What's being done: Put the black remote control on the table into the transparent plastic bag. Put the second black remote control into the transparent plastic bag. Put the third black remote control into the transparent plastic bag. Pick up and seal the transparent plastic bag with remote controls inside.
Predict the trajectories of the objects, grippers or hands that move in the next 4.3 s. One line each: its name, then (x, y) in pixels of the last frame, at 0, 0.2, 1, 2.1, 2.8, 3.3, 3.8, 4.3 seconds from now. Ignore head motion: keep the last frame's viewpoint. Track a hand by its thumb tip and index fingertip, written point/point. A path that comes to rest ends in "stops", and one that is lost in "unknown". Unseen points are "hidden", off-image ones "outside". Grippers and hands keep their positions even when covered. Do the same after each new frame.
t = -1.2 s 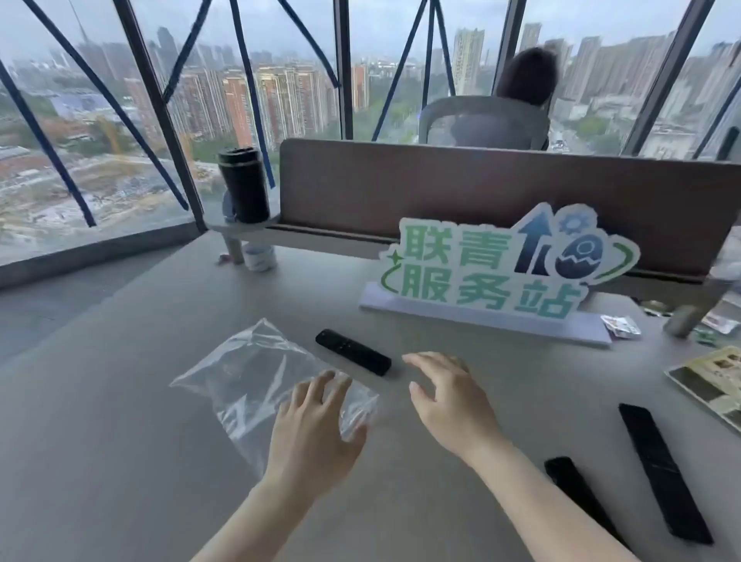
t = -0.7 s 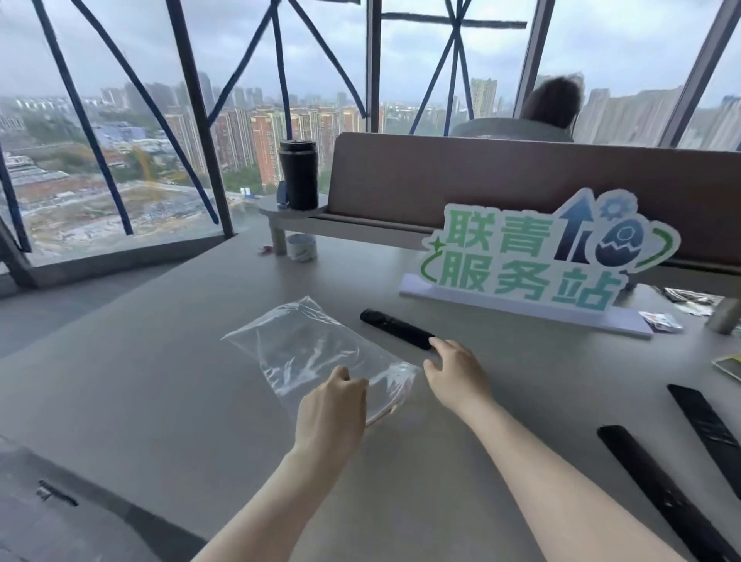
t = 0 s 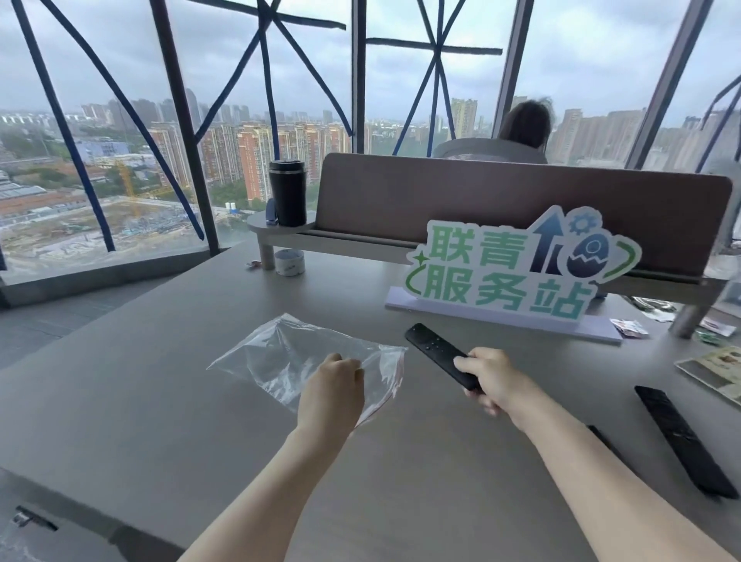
transparent plastic zip bag: (310, 365) (353, 372) (461, 412) (461, 421) (451, 418) (441, 427) (504, 372) (619, 467)
black remote control: (443, 357) (507, 405) (457, 411) (457, 411) (457, 411) (396, 421) (479, 420) (552, 512)
black remote control: (611, 450) (611, 450) (635, 488) (512, 414) (512, 414) (453, 415) (516, 430) outside
black remote control: (683, 439) (683, 439) (683, 439) (677, 431) (534, 450) (466, 396) (514, 400) (618, 531)
left hand: (351, 367)/(352, 383) (398, 370)/(399, 390) (525, 415)/(531, 399) (507, 416)/(518, 414) (503, 415)/(510, 404) (479, 485)/(500, 434) (439, 315)/(453, 309) (494, 315)/(506, 307)
right hand: (457, 365)/(465, 375) (528, 405)/(548, 423) (633, 508)/(667, 527) (691, 456)/(718, 460) (555, 457)/(546, 500) (526, 434)/(522, 404) (616, 336)/(587, 330) (735, 283)/(704, 291)

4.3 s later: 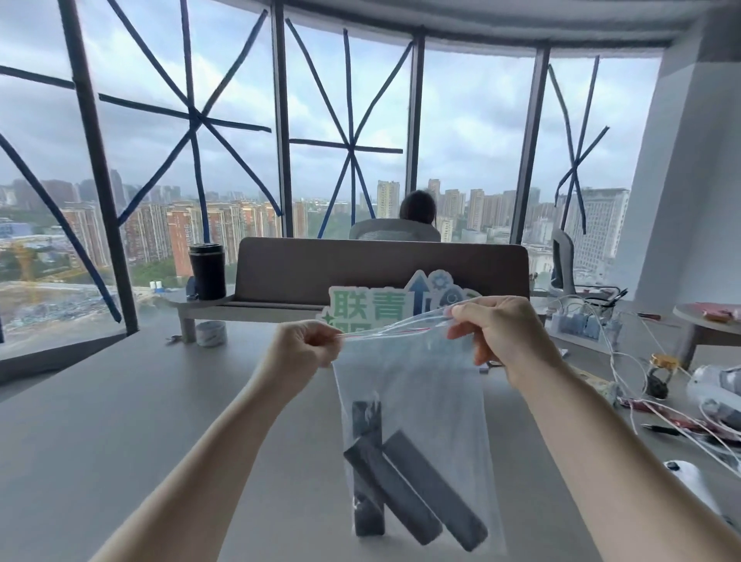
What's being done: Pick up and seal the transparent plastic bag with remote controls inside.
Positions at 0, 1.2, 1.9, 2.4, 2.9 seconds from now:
transparent plastic zip bag: (417, 435) (450, 430) (387, 395) (322, 402) (230, 322)
black remote control: (367, 467) (389, 453) (331, 422) (267, 432) (203, 330)
black remote control: (393, 490) (416, 481) (355, 450) (289, 456) (219, 340)
black remote control: (434, 489) (458, 486) (398, 464) (332, 464) (243, 341)
left hand: (341, 347)/(345, 339) (413, 322)/(416, 331) (324, 301)/(328, 304) (255, 307)/(260, 309) (175, 288)/(177, 283)
right hand: (456, 310)/(446, 317) (419, 317)/(424, 325) (455, 313)/(457, 325) (389, 298)/(402, 314) (265, 287)/(267, 296)

